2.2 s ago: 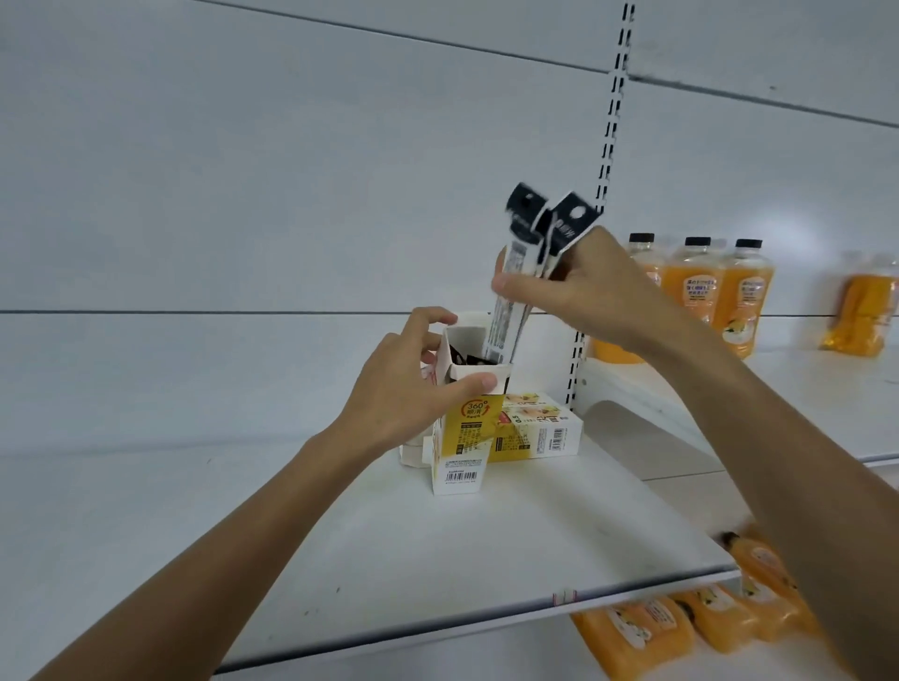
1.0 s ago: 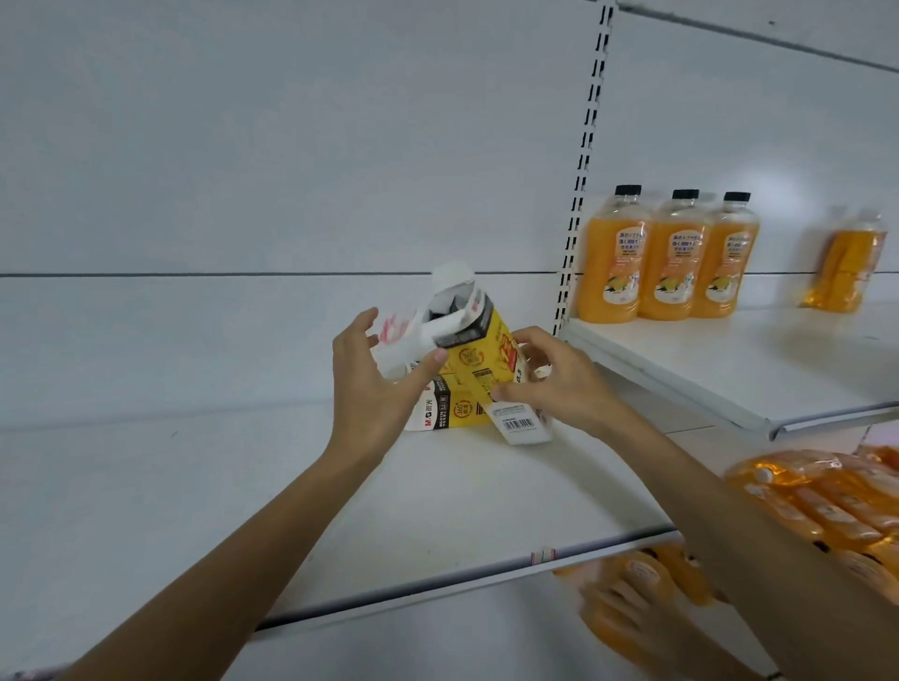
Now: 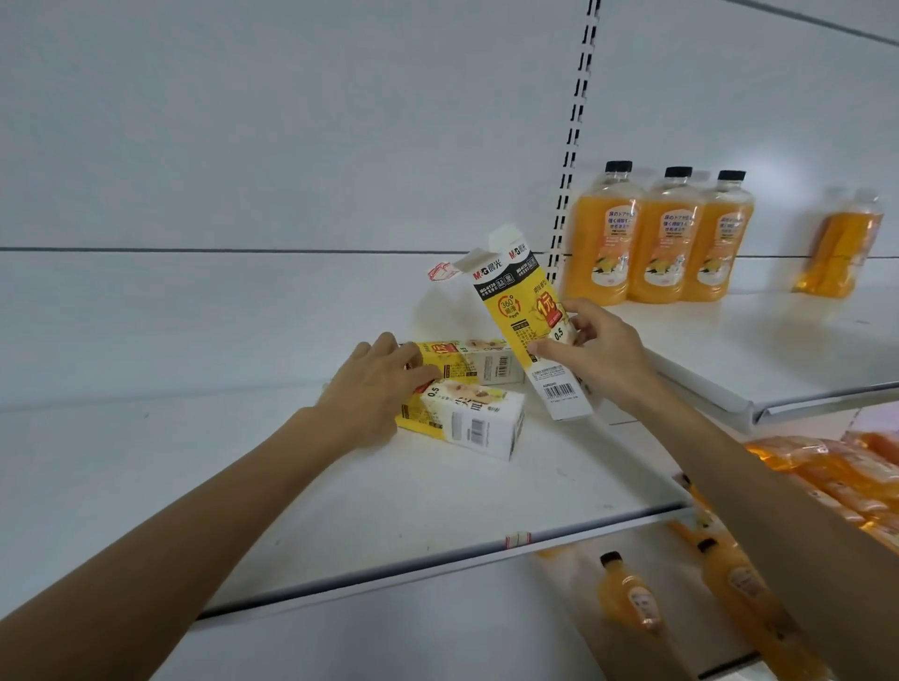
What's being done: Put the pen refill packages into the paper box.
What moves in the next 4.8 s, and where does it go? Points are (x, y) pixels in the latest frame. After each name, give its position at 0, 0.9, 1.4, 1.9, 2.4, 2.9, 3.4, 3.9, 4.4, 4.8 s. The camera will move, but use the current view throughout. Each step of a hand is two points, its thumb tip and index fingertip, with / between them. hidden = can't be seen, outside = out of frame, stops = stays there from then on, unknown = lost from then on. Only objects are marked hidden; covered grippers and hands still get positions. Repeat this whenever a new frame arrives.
open yellow and white paper box: (532, 326) (457, 349) outside hidden hidden hidden outside outside hidden hidden
yellow and white paper box: (444, 411) (367, 427) outside hidden hidden hidden outside outside outside outside
left hand: (405, 394)/(450, 356) (399, 398)/(332, 391) outside unknown
right hand: (528, 339)/(546, 311) (451, 372)/(466, 331) outside unknown

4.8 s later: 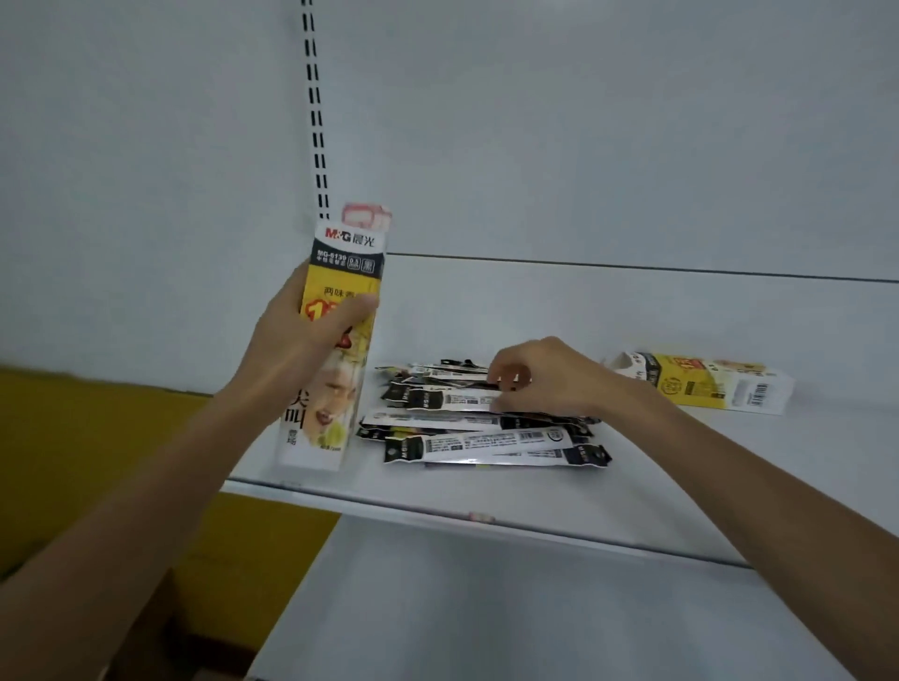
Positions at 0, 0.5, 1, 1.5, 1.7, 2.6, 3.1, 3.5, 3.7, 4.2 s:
open yellow and white paper box: (332, 347) (324, 352) (311, 358) (318, 351) (314, 352) (302, 355) (312, 356) (317, 355) (308, 356) (309, 359)
pair of pen refill packages: (485, 399) (488, 358) (452, 234) (370, 101) (389, 126) (319, 217) (321, 254) (337, 251) (325, 249) (321, 249)
pair of pen refill packages: hidden hidden hidden hidden hidden hidden hidden (481, 376) (471, 353) (468, 349)
left hand: (371, 291)/(358, 275) (356, 317)/(289, 239) (339, 290)/(298, 227) (340, 291)/(297, 249) (326, 286)/(292, 251) (300, 310)/(331, 270) (322, 272)/(329, 230) (329, 263)/(342, 241) (319, 268)/(333, 250) (313, 286)/(330, 242)
right hand: (487, 406)/(486, 387) (496, 358)/(491, 360) (441, 232)/(431, 246) (340, 115)/(345, 127) (369, 120)/(371, 141) (294, 248)/(301, 237) (399, 262)/(389, 254) (457, 378)/(457, 374) (458, 341)/(461, 359) (436, 350)/(454, 360)

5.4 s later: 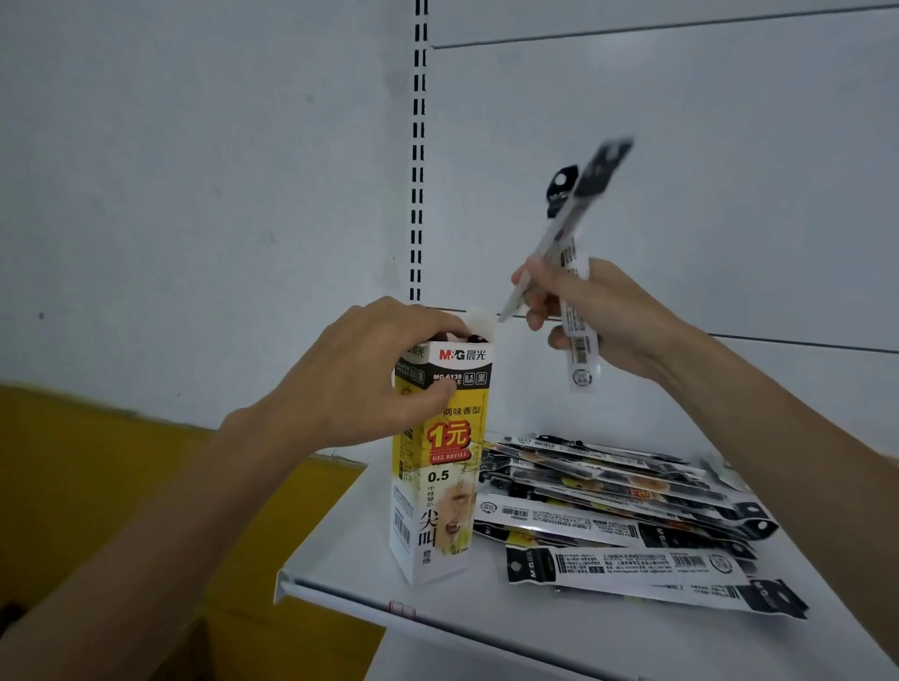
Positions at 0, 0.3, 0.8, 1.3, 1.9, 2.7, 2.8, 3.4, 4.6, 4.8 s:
pair of pen refill packages: (567, 260) (605, 166) (524, 215) (503, 263) (463, 285) (468, 329) (479, 329) (462, 331) (475, 329) (475, 329)
pair of pen refill packages: hidden hidden hidden hidden hidden hidden hidden (591, 471) (586, 382) (552, 312)
left hand: (456, 383)/(475, 332) (464, 382)/(468, 348) (452, 379)/(456, 346) (461, 385)/(461, 356) (464, 393)/(483, 320) (471, 384)/(464, 299) (474, 391)/(472, 323) (468, 374)/(468, 315) (464, 408)/(484, 311) (467, 407)/(487, 289)
right hand: (520, 264)/(510, 290) (570, 139)/(541, 195) (453, 235)/(465, 246) (463, 254)/(480, 269) (451, 295)/(443, 287) (475, 293)/(447, 302) (500, 292)/(478, 287) (540, 488)/(553, 473) (577, 365)/(554, 365) (528, 320)/(516, 325)

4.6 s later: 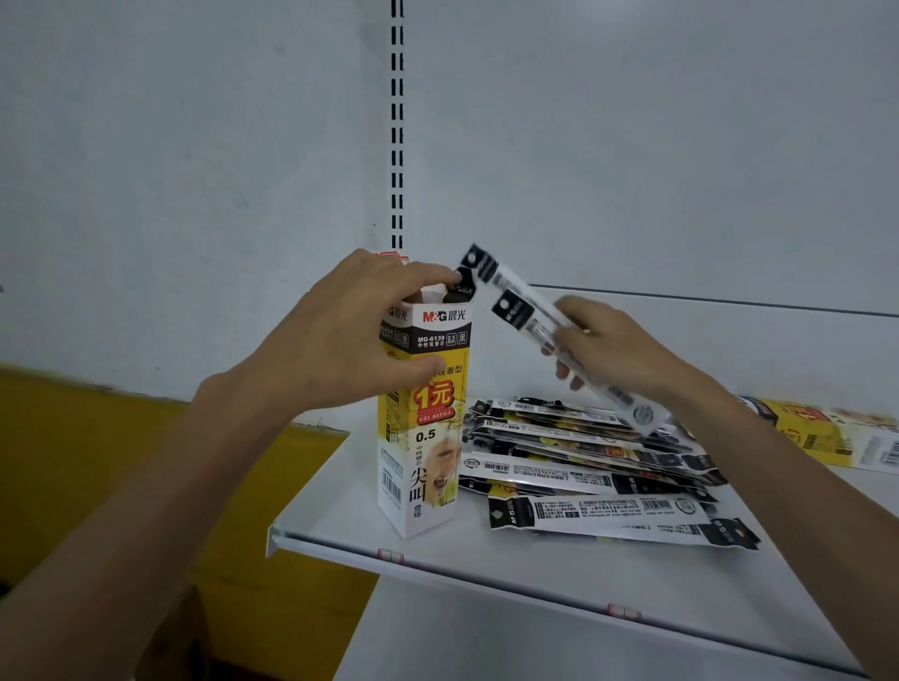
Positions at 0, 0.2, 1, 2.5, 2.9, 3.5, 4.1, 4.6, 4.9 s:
pair of pen refill packages: (565, 341) (532, 272) (542, 102) (431, 295) (442, 283) (448, 280) stops
pair of pen refill packages: hidden hidden hidden hidden (590, 516) (591, 497) (589, 471) (591, 422) (639, 404)
left hand: (447, 363)/(466, 269) (450, 362)/(468, 248) (453, 355)/(452, 316) (452, 423)/(398, 306) (448, 418)/(356, 294) (453, 412)/(388, 321) (438, 373)/(346, 284) (565, 513)/(553, 465) (559, 420)/(559, 435)
right hand: (557, 326)/(535, 327) (509, 280)/(498, 286) (508, 69)/(520, 78) (440, 244)/(417, 287) (486, 259)/(459, 255) (577, 516)/(564, 497) (576, 503)/(555, 503) (578, 462)/(556, 453) (647, 369)/(636, 355)

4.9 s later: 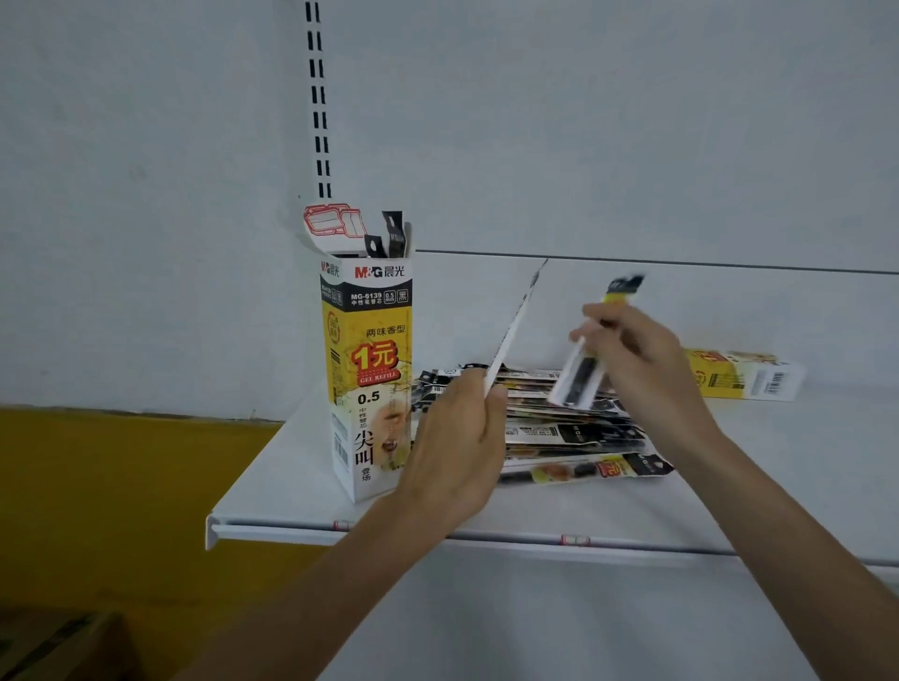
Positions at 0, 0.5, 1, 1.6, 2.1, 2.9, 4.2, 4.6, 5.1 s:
pair of pen refill packages: (579, 344) (557, 222) (420, 59) (352, 159) (371, 224) (394, 245) (387, 245) (387, 245) hidden
pair of pen refill packages: hidden hidden hidden hidden hidden (509, 376) (572, 343) (548, 287) (511, 181)
left hand: (505, 371)/(506, 387) (418, 241)/(419, 214) (387, 287)/(397, 254) (384, 281)/(384, 282) (379, 288)/(362, 261) (385, 254)/(374, 238) (544, 380)/(548, 368) (543, 335)/(550, 336) (413, 242)/(423, 201)
right hand: (582, 318)/(571, 306) (525, 239)/(523, 206) (392, 90)/outside (335, 223)/(327, 178) (355, 204)/(352, 197) (477, 396)/(465, 370) (564, 350)/(550, 356) (530, 292)/(525, 315) (515, 169)/(473, 173)

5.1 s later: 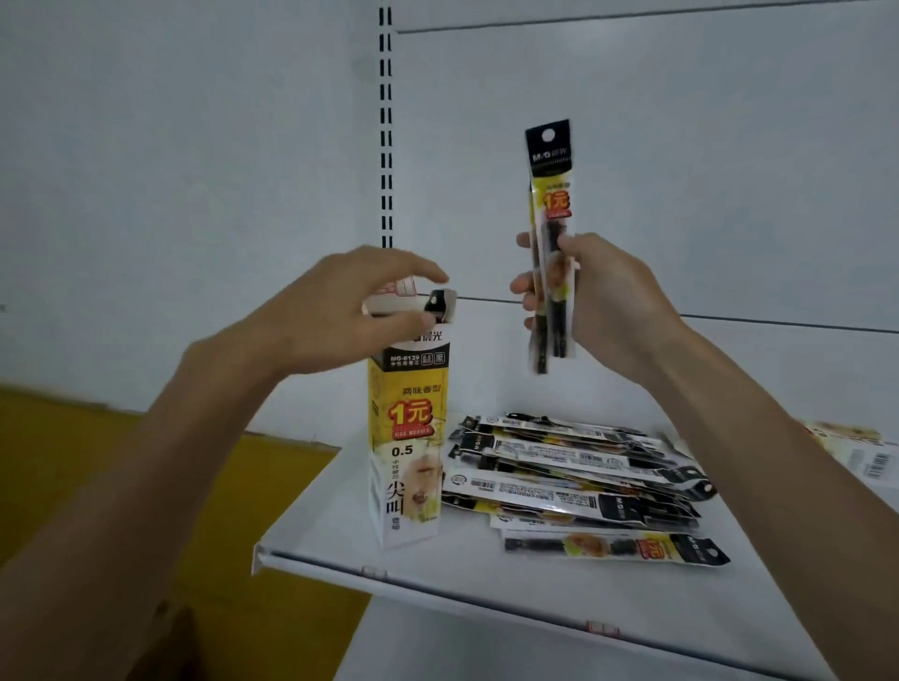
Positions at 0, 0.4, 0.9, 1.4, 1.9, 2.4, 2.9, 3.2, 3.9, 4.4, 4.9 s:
open yellow and white paper box: (407, 431) (421, 433) (419, 437) (416, 432) (419, 433) (416, 430) (412, 426) (416, 428) (425, 416) stops
pair of pen refill packages: (552, 248) (535, 159) (491, 190) (466, 213) (465, 250) (427, 294) (416, 311) (428, 312) (440, 302) (445, 305) (447, 305)
black and white pen refill package: hidden hidden hidden hidden hidden hidden hidden hidden (594, 421) (583, 463) (548, 462)
left hand: (445, 316)/(460, 274) (442, 380)/(452, 325) (440, 380)/(448, 341) (436, 380)/(428, 336) (439, 378)/(442, 326) (427, 377)/(433, 298) (414, 371)/(405, 287) (431, 372)/(423, 291) (436, 361)/(422, 304) (445, 366)/(433, 311) (442, 369)/(433, 310)
right hand: (555, 239)/(514, 243) (521, 162)/(503, 175) (447, 194)/(425, 219) (416, 247)/(414, 283) (431, 219)/(437, 204) (431, 276)/(412, 266) (433, 261)/(405, 310) (460, 259)/(421, 308) (525, 388)/(519, 388) (555, 480)/(544, 453) (565, 451)/(512, 478)

